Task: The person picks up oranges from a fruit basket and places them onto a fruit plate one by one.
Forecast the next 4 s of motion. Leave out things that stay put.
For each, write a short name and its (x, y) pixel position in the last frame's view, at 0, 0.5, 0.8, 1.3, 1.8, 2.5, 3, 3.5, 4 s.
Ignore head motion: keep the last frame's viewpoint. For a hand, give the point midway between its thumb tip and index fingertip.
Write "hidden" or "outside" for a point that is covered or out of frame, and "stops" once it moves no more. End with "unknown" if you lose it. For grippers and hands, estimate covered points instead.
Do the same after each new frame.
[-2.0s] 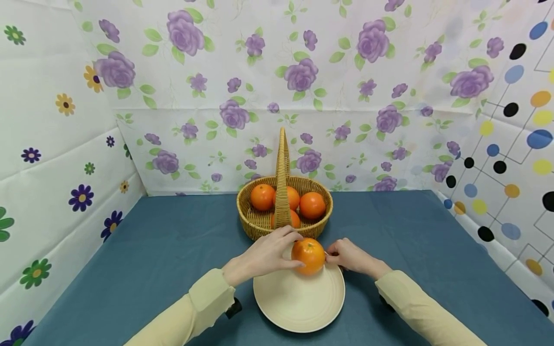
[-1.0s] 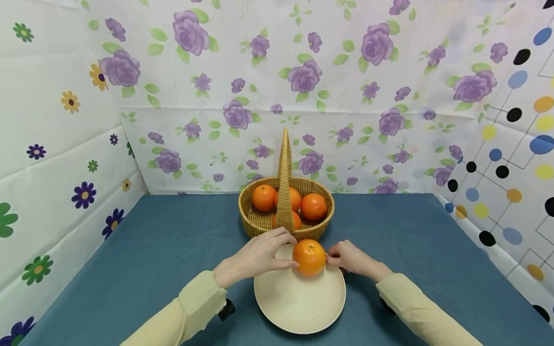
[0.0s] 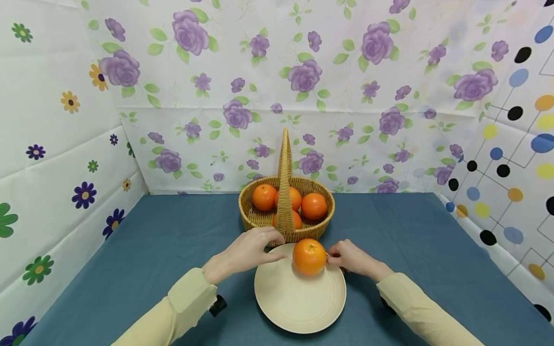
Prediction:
left hand: (282, 249) (276, 243) (273, 240) (271, 237) (269, 233) (268, 224) (266, 220) (267, 216) (266, 214)

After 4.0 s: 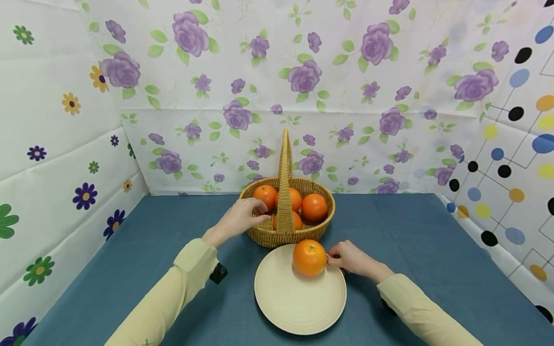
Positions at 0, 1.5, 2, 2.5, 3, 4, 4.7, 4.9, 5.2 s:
left hand: (266, 215) (258, 196) (258, 196) (258, 194) (258, 193) (260, 190) stops

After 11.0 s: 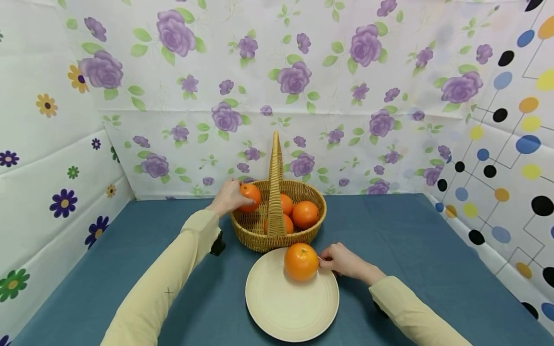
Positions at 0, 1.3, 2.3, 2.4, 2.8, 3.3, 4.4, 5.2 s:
orange: (248, 198) (247, 192) (243, 194) (242, 194) (241, 195) (239, 198) (246, 219) (252, 233)
left hand: (247, 193) (245, 187) (240, 190) (239, 190) (239, 192) (237, 196) (244, 214) (250, 228)

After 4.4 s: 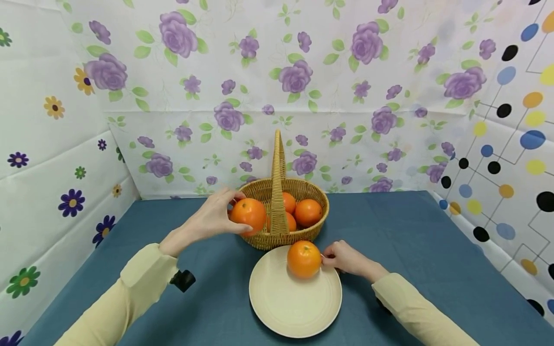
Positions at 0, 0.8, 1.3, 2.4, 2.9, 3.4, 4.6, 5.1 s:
orange: (248, 217) (254, 231) (258, 241) (266, 261) (268, 263) (269, 263) (272, 267) (271, 269)
left hand: (247, 213) (252, 226) (257, 236) (266, 256) (267, 257) (269, 257) (271, 261) (269, 256)

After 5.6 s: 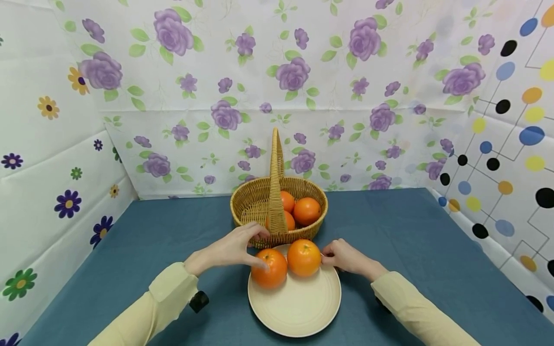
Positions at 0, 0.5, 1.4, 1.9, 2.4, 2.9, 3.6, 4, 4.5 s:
left hand: (266, 249) (259, 232) (250, 207) (250, 206) (254, 206) (256, 207) (261, 208) stops

